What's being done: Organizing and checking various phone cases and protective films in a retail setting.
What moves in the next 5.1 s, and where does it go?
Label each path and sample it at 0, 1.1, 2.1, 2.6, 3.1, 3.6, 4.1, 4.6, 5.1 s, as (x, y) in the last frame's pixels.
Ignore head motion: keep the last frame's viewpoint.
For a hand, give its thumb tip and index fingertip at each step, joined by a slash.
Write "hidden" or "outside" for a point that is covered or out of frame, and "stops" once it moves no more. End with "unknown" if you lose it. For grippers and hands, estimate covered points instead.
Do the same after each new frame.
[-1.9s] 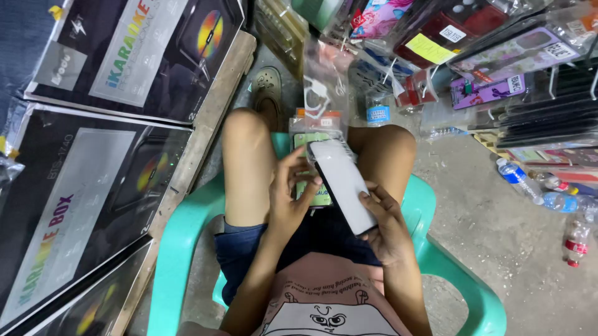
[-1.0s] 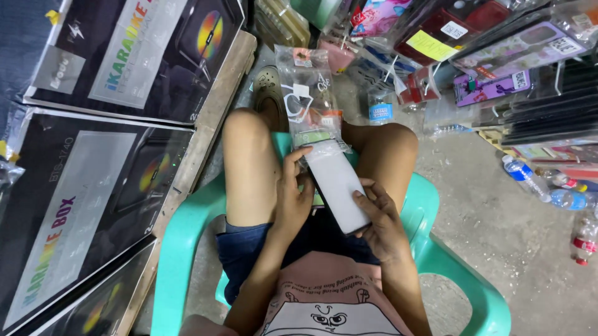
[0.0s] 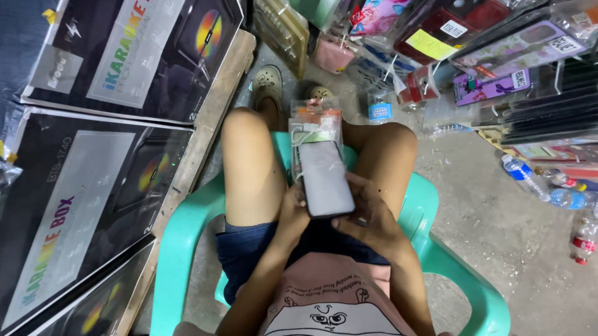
purple bear phone case with white lining: (326, 179) (317, 151) (325, 154) (307, 154) stops
left hand: (325, 201)/(322, 184) (316, 206)/(322, 193) (303, 204)/(309, 194) (299, 205)/(304, 195) (298, 203)/(303, 192) (298, 204)/(302, 192) (297, 197)/(298, 192) (301, 184)/(297, 189) (298, 182)/(297, 185)
right hand: (333, 223)/(344, 175) (336, 224)/(330, 184) (338, 200)/(335, 193) (331, 199)/(326, 190) (329, 194)/(326, 188) (328, 190)/(330, 186) (329, 187)/(329, 183) stops

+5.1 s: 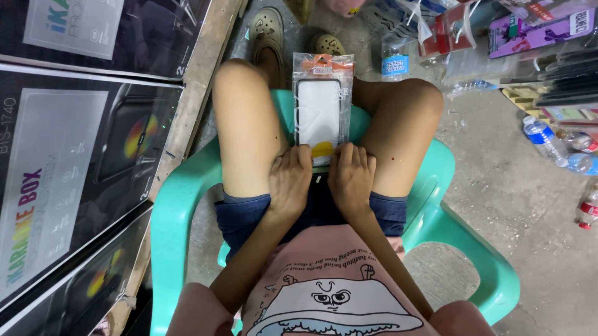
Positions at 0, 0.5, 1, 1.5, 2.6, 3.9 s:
left hand: (304, 153)/(303, 156) (302, 160)/(304, 153) (304, 160)/(308, 151) (307, 163)/(307, 156) (310, 168)/(311, 146) (313, 170)/(314, 143)
right hand: (335, 155)/(338, 152) (336, 153)/(341, 149) (337, 152)/(342, 142) (339, 151)/(341, 145) (334, 168)/(324, 142) (334, 167)/(331, 139)

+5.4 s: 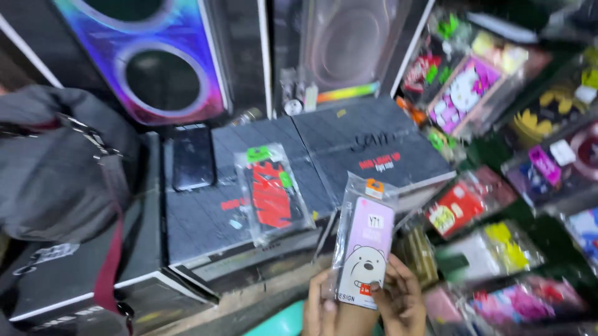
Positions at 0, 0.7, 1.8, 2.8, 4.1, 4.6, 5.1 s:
purple bear phone case with white lining: (366, 252) (320, 211) hidden hidden hidden hidden hidden
clear plastic sleeve with orange hang tab: (366, 241) (318, 207) hidden hidden hidden hidden hidden
green dinosaur phone case: hidden hidden (320, 152) (301, 137) (285, 122) (290, 130) (341, 193)
clear plastic sleeve with white label: hidden hidden (323, 145) (299, 130) (280, 118) (289, 124) (275, 104)
white insert sheet: hidden hidden hidden (300, 139) (284, 123) (291, 131) (342, 196)
left hand: (332, 296)/(330, 271) (282, 243)/(290, 232) (317, 178)/(295, 148) (280, 173)/(324, 128) (264, 134)/(302, 108) (277, 137)/(309, 115) (265, 114)/(271, 82)
right hand: (374, 288)/(394, 261) (350, 224)/(343, 205) (324, 186)/(345, 160) (307, 185)/(316, 167) (314, 193)/(308, 177) (318, 191)/(313, 180) (371, 225)/(381, 226)

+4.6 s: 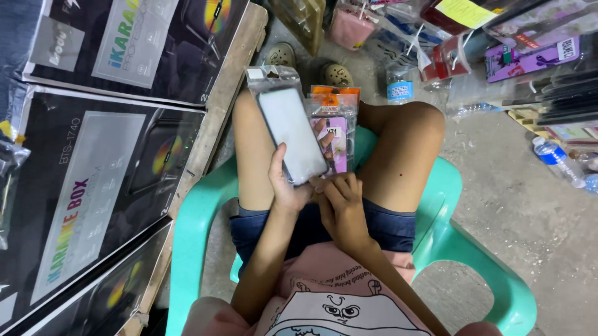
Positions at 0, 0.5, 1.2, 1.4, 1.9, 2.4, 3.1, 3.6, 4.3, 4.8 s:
green dinosaur phone case: (292, 136) (344, 197) (378, 169) (363, 174) (316, 182) (305, 176) (301, 181) (322, 201) (321, 212) (313, 226)
clear plastic sleeve with white label: (289, 127) (275, 108) (326, 149) (323, 133) stops
white insert sheet: (292, 136) (344, 198) (379, 170) (365, 175) (315, 183) (316, 171) (320, 146) stops
green-bordered screen protector: hidden hidden hidden hidden hidden (303, 179) (301, 181) (322, 202) (321, 213) (313, 228)
left hand: (280, 143)/(311, 121) (267, 121)/(273, 90) (324, 172)/(296, 131) (327, 165)/(294, 135) (268, 153)/(327, 137) (258, 149)/(316, 132) (262, 152)/(318, 146) (290, 168)/(332, 166) (297, 163)/(340, 166) (296, 167)/(333, 178)
right hand: (321, 195)/(316, 184) (376, 229)/(385, 229) (404, 207)/(407, 215) (393, 210)/(395, 216) (349, 218)/(352, 220) (349, 213)/(352, 199) (346, 210)/(348, 198) (335, 184)/(336, 157) (351, 176)/(345, 162) (351, 193)/(347, 180)

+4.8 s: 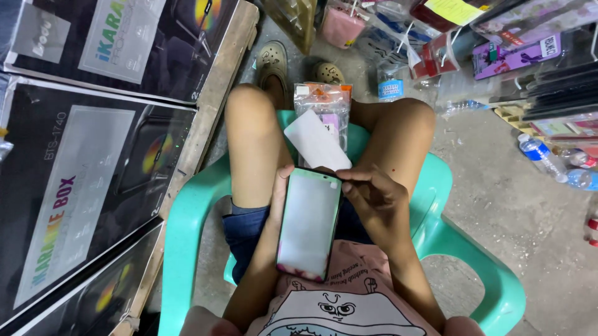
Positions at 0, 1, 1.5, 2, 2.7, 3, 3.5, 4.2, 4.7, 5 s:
green dinosaur phone case: (308, 224) (315, 237) (317, 240) (318, 233) (320, 233) (319, 232) (320, 230) (301, 141) (312, 135) (313, 136)
green-bordered screen protector: (308, 225) (315, 239) (317, 241) (317, 234) (319, 234) (319, 234) (326, 241) (368, 136) (342, 142) (347, 141)
left hand: (291, 165)/(328, 175) (288, 194)/(333, 196) (287, 191)/(335, 198) (288, 189)/(326, 192) (295, 185)/(330, 186) (292, 187)/(330, 187) (295, 188)/(332, 202) (301, 134)/(305, 119) (290, 123)/(310, 120) (288, 122)/(311, 119)
right hand: (346, 189)/(342, 177) (348, 197)/(355, 187) (344, 205)/(343, 199) (336, 202)/(335, 182) (339, 201)/(348, 188) (336, 206)/(346, 187) (327, 232)/(343, 194) (374, 159)/(376, 123) (344, 156)/(344, 129) (351, 158)/(349, 127)

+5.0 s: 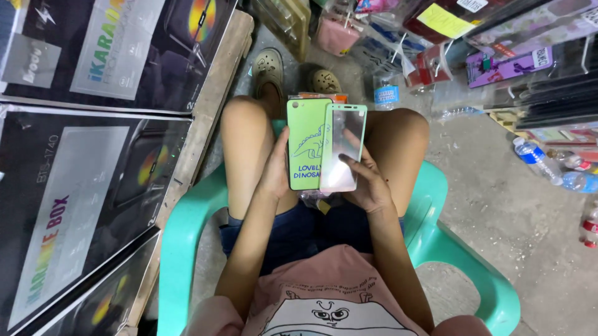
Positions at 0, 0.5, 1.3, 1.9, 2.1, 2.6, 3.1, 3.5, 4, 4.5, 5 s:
green dinosaur phone case: (309, 144) (278, 126) (305, 134) (307, 135) (306, 134) (303, 149) (301, 140) stops
green-bordered screen protector: (343, 148) (354, 142) (366, 136) (355, 133) (355, 132) (353, 136) stops
left hand: (285, 130)/(307, 126) (246, 119)/(279, 106) (274, 112)/(323, 116) (279, 117)/(320, 119) (279, 118)/(319, 118) (292, 136)/(318, 124) (279, 127)/(304, 122) (276, 126)/(303, 122) stops
right hand: (348, 165)/(345, 134) (364, 158)/(354, 131) (377, 151)/(370, 130) (380, 137)/(357, 123) (380, 138)/(358, 124) (379, 143)/(359, 127) (382, 142)/(359, 129) stops

